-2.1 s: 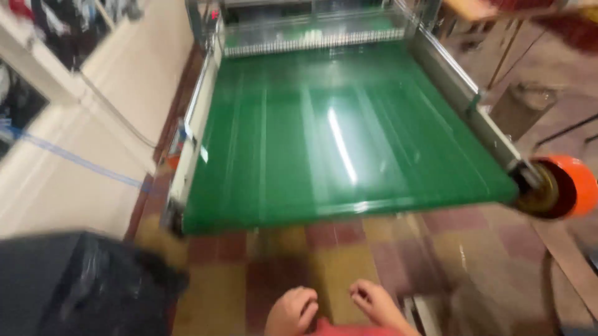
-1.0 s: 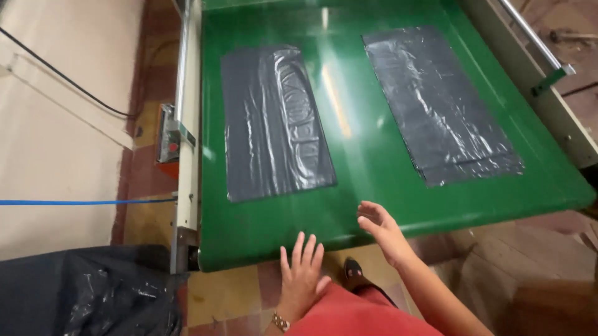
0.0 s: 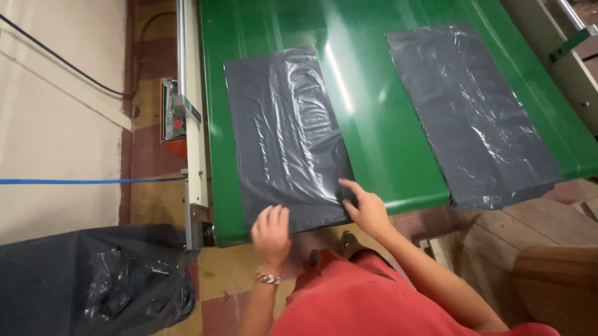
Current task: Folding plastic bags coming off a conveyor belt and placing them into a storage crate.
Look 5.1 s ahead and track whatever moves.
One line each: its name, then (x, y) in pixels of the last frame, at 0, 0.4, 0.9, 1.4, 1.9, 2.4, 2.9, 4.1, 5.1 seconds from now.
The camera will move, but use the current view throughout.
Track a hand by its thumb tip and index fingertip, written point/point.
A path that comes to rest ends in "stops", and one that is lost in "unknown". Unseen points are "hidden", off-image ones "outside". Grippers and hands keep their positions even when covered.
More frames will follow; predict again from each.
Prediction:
black plastic bag: (287, 140) (295, 153) (289, 123) (290, 132) (290, 131) (287, 142) (286, 146) (302, 155) (292, 153)
black plastic bag: (469, 117) (469, 117) (469, 117) (469, 117) (469, 117) (469, 117) (469, 117) (469, 117) (455, 112)
left hand: (287, 219)/(287, 211) (254, 248)/(265, 233) (243, 133)/(245, 124) (243, 96)/(238, 94) (238, 100)/(268, 113) (240, 131)/(230, 130) (278, 152)/(261, 127) (292, 145)/(282, 134) (476, 119)/(480, 128)
right hand: (344, 204)/(342, 181) (357, 223)/(351, 215) (345, 122)/(354, 121) (317, 88)/(321, 71) (313, 102)/(314, 92) (326, 148)/(323, 148) (285, 149)/(292, 120) (382, 198)/(372, 202) (487, 139)/(488, 137)

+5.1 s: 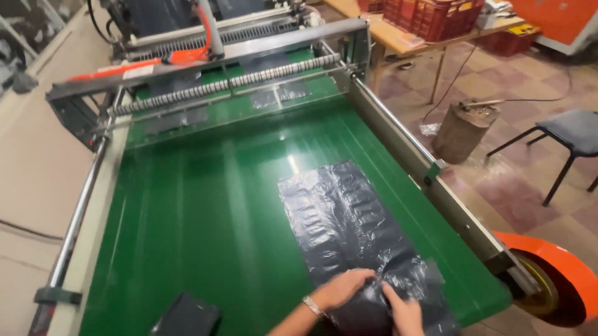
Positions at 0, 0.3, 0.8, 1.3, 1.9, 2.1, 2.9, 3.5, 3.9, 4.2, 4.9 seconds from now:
black plastic bag: (360, 247) (346, 250) (340, 229) (349, 250) (343, 230) (336, 213) (327, 212) (340, 228) (344, 223) (343, 226) (360, 248)
left hand: (357, 271)/(371, 274) (283, 196)/(301, 201) (301, 220)/(288, 211) (375, 328)/(375, 327) (327, 311)/(328, 304) (307, 249)/(304, 244) (337, 213)/(333, 205) (282, 207)/(299, 211) (306, 216)/(295, 205) (338, 233)/(323, 212) (326, 212)/(339, 243)
right hand: (382, 286)/(386, 281) (332, 193)/(339, 177) (372, 213)/(376, 200) (427, 300)/(432, 303) (404, 235)/(402, 221) (396, 207)/(389, 203) (344, 184)/(356, 177) (375, 210)/(375, 206) (377, 191)/(363, 189) (334, 217)/(333, 197) (367, 274)/(369, 282)

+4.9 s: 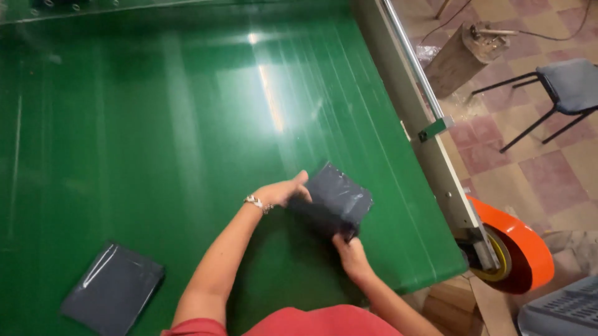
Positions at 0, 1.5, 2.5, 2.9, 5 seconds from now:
black plastic bag: (113, 288) (148, 274) outside outside hidden
black plastic bag: (332, 201) (132, 278) outside outside hidden
left hand: (303, 172)/(311, 204) (106, 265)/(90, 251) outside outside unknown
right hand: (335, 235)/(336, 243) (133, 286)/(165, 260) outside outside (323, 282)/(319, 281)

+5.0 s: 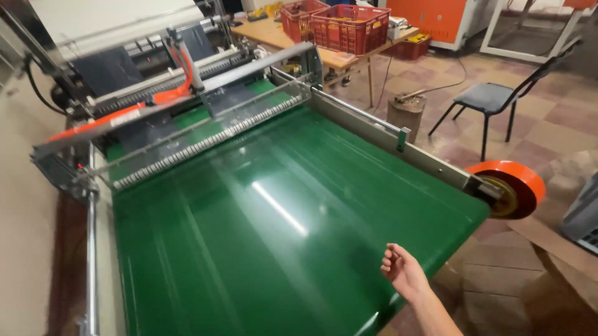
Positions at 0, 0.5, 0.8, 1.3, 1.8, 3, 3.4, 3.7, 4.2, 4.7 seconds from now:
black plastic bag: (230, 101) (230, 101) (230, 101) (230, 101) (399, 117) (342, 172) (336, 161) (337, 165) (347, 188) (359, 189)
right hand: (393, 246)/(390, 247) (386, 239)/(388, 236) (394, 250)/(397, 239) (406, 225)/(420, 211) (410, 221)/(420, 220) (350, 181)/(353, 179) (346, 185)/(346, 169) (343, 181)/(342, 175) (391, 217)/(387, 217) (347, 229)/(335, 208)

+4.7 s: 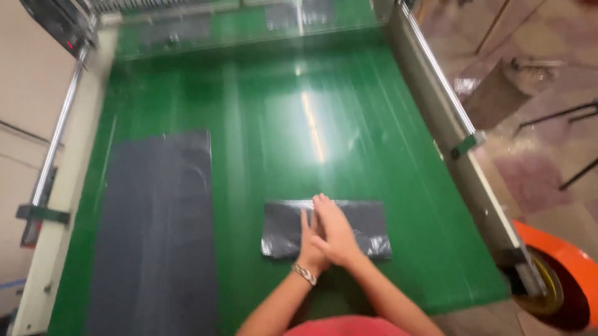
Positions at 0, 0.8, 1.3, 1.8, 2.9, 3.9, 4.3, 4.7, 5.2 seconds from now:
black plastic bag: (325, 230) (338, 241) (359, 237) stops
black plastic bag: (154, 235) (154, 235) (154, 235) (154, 235) (163, 230) (188, 214) (180, 215) (177, 216) (163, 242)
left hand: (345, 235)/(335, 207) (320, 277)/(313, 274) (339, 223)/(327, 226) outside/(217, 302) (133, 292)/(136, 282) (119, 189)/(117, 185) (120, 190)/(90, 179) (109, 206)/(152, 205) (106, 239)/(97, 232)
right hand: (308, 238)/(314, 201) (320, 281)/(307, 266) (377, 257)/(373, 249) outside/(243, 310) (193, 319)/(176, 317) (207, 167)/(212, 157) (203, 167)/(207, 151) (189, 171)/(189, 164) (175, 264)/(173, 252)

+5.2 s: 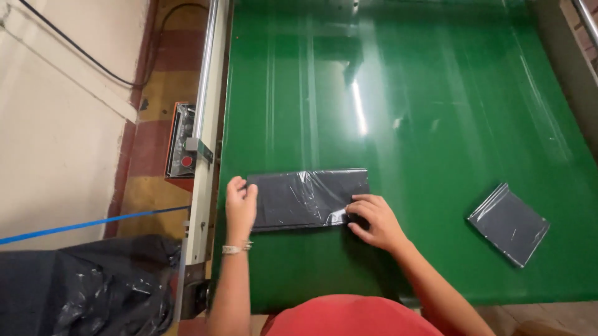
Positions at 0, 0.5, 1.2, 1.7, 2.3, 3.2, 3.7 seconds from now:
black plastic bag: (507, 224) (507, 224) (507, 224) (507, 224) (507, 224) (507, 228) outside
black plastic bag: (306, 199) (302, 201) (330, 217) (327, 210) (479, 229) (509, 224) outside
left hand: (256, 187)/(240, 178) (297, 225)/(279, 188) (298, 189)/(307, 213) (316, 198)/(305, 191) (473, 212)/(462, 206) (512, 207)/(498, 196) outside
right hand: (347, 224)/(345, 212) (323, 206)/(334, 172) (340, 241)/(336, 249) (347, 227)/(344, 224) (517, 253)/(548, 234) (548, 242)/(579, 225) outside

